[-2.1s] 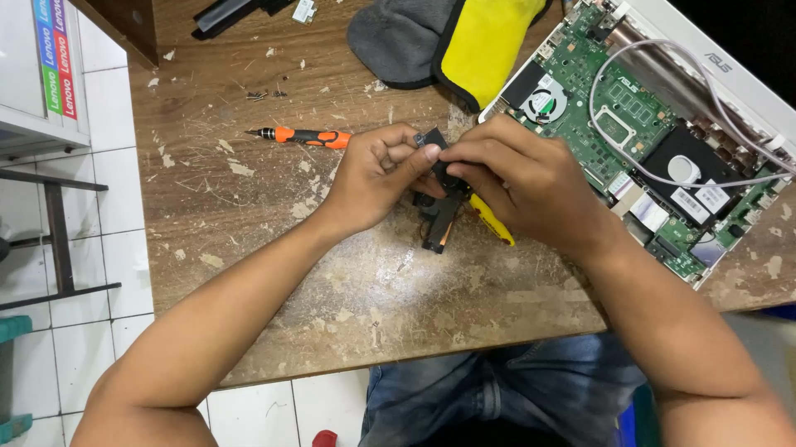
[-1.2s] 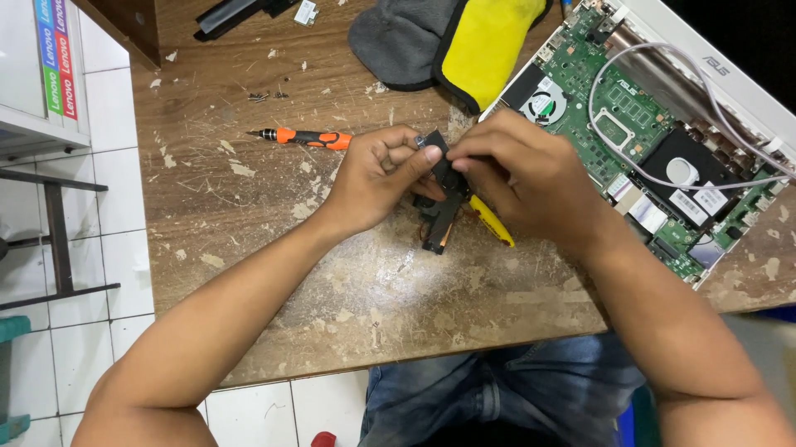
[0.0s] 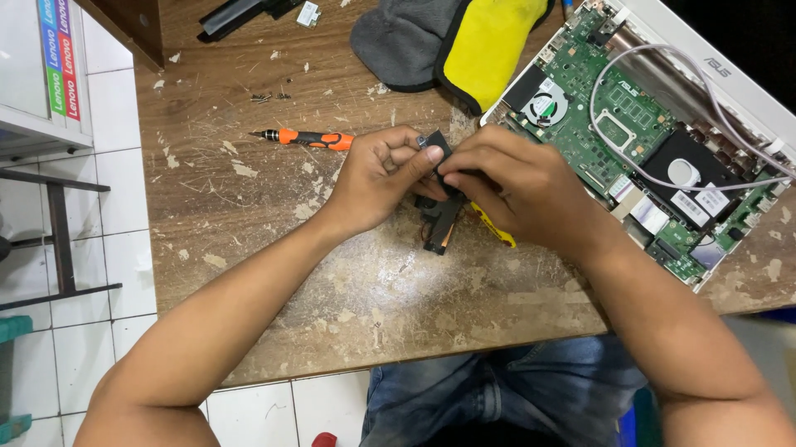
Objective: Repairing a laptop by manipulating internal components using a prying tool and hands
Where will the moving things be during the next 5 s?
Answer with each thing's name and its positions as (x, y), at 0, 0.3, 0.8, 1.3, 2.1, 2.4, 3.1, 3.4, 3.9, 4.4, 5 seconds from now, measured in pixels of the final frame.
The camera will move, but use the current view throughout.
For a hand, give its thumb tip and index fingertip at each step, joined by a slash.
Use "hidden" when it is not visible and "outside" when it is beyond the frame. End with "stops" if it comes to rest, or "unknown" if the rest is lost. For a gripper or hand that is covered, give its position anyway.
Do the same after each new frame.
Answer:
black plastic laptop speaker assembly with wires: (449, 189) (453, 187) (453, 186) (445, 197) (444, 204) (437, 212) (449, 196) (453, 188) stops
left hand: (436, 153)/(439, 162) (435, 154)/(438, 163) (439, 150)/(442, 157) (448, 169)/(456, 169) (454, 191)/(463, 163) (455, 205)/(462, 161) (457, 209)/(468, 145) (456, 202)/(466, 142) (455, 203)/(463, 142) (452, 200)/(461, 143) (453, 202)/(462, 154)
right hand: (450, 172)/(443, 169) (457, 161)/(453, 158) (453, 162)/(450, 162) (466, 144)/(460, 145) (456, 156)/(451, 157) (443, 180)/(441, 178) (455, 171)/(453, 170) (464, 156)/(459, 155) (474, 146)/(471, 148) (467, 155)/(459, 156) (465, 152)/(457, 156)

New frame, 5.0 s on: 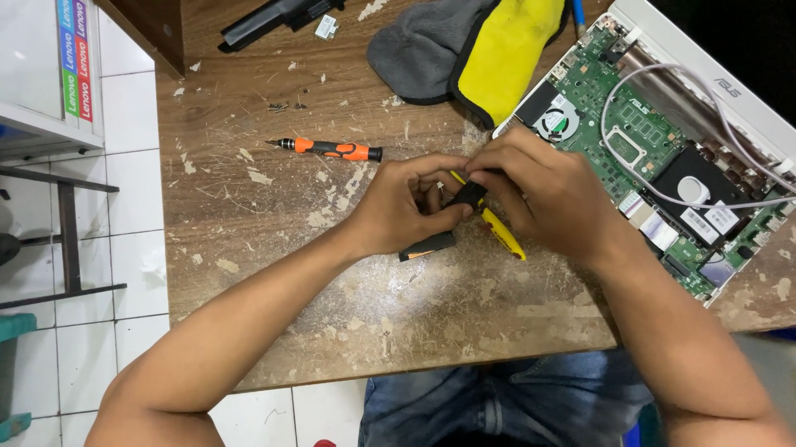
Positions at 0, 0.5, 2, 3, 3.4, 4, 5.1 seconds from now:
left hand: (465, 214)/(475, 168) (464, 213)/(474, 168) (465, 208)/(475, 153) (468, 209)/(474, 144) (468, 210)/(473, 144) (470, 210)/(471, 136) (471, 203)/(477, 144)
right hand: (479, 166)/(471, 169) (478, 165)/(472, 168) (493, 152)/(491, 155) (479, 163)/(476, 165) (484, 162)/(477, 162) (488, 158)/(483, 162) (497, 155)/(502, 154)

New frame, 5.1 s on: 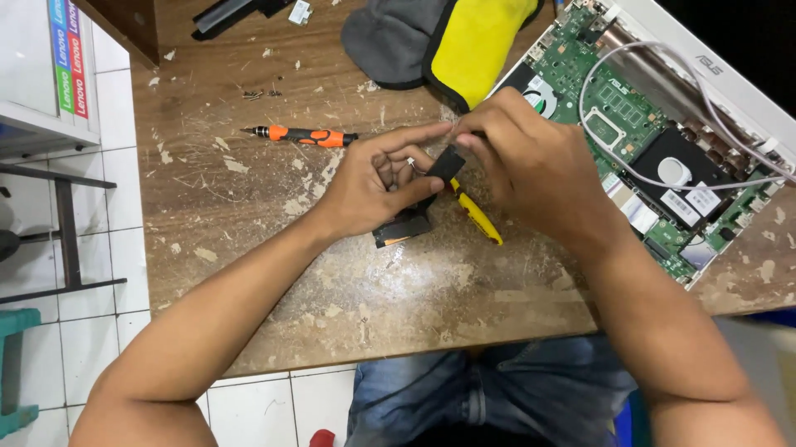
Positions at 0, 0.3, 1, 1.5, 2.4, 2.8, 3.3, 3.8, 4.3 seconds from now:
black plastic laptop speaker assembly with wires: (442, 171) (441, 168) (429, 175) (428, 172) (431, 174) (428, 174) stops
left hand: (442, 187)/(446, 126) (442, 184)/(447, 126) (435, 180)/(443, 141) (431, 179)/(441, 146) (433, 184)/(442, 128) (431, 183)/(441, 125) (432, 185)/(433, 110) stops
right hand: (461, 136)/(468, 135) (458, 141)/(462, 140) (442, 160)/(443, 156) (444, 159)/(442, 150) (449, 157)/(444, 148) (448, 154)/(440, 145) (440, 160)/(437, 149) (447, 151)/(446, 146) (451, 145)/(449, 142)

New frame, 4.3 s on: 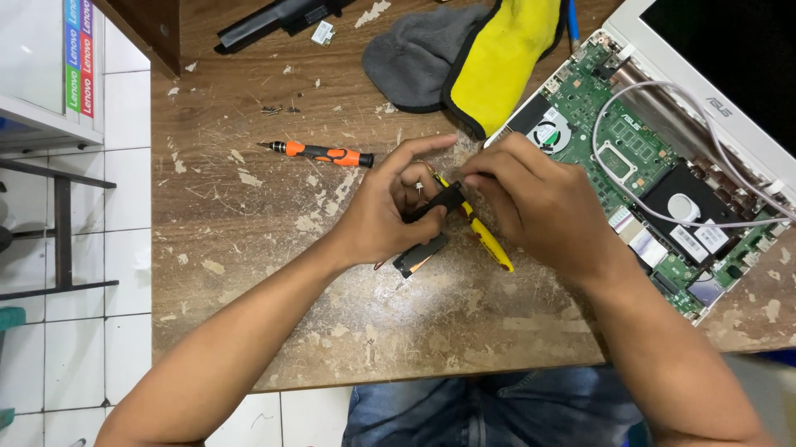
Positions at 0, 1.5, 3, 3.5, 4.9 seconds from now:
right hand: (471, 174)/(469, 171) (463, 189)/(459, 175) (468, 175)/(466, 166) (467, 175)/(466, 169) (462, 177)/(453, 174)

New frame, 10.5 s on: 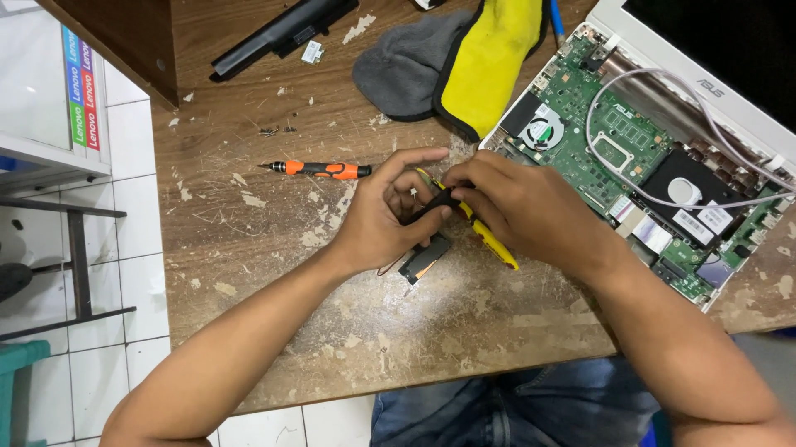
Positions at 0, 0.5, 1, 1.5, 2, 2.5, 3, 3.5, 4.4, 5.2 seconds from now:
left hand: (445, 213)/(444, 151) (446, 214)/(446, 156) (445, 208)/(449, 187) stops

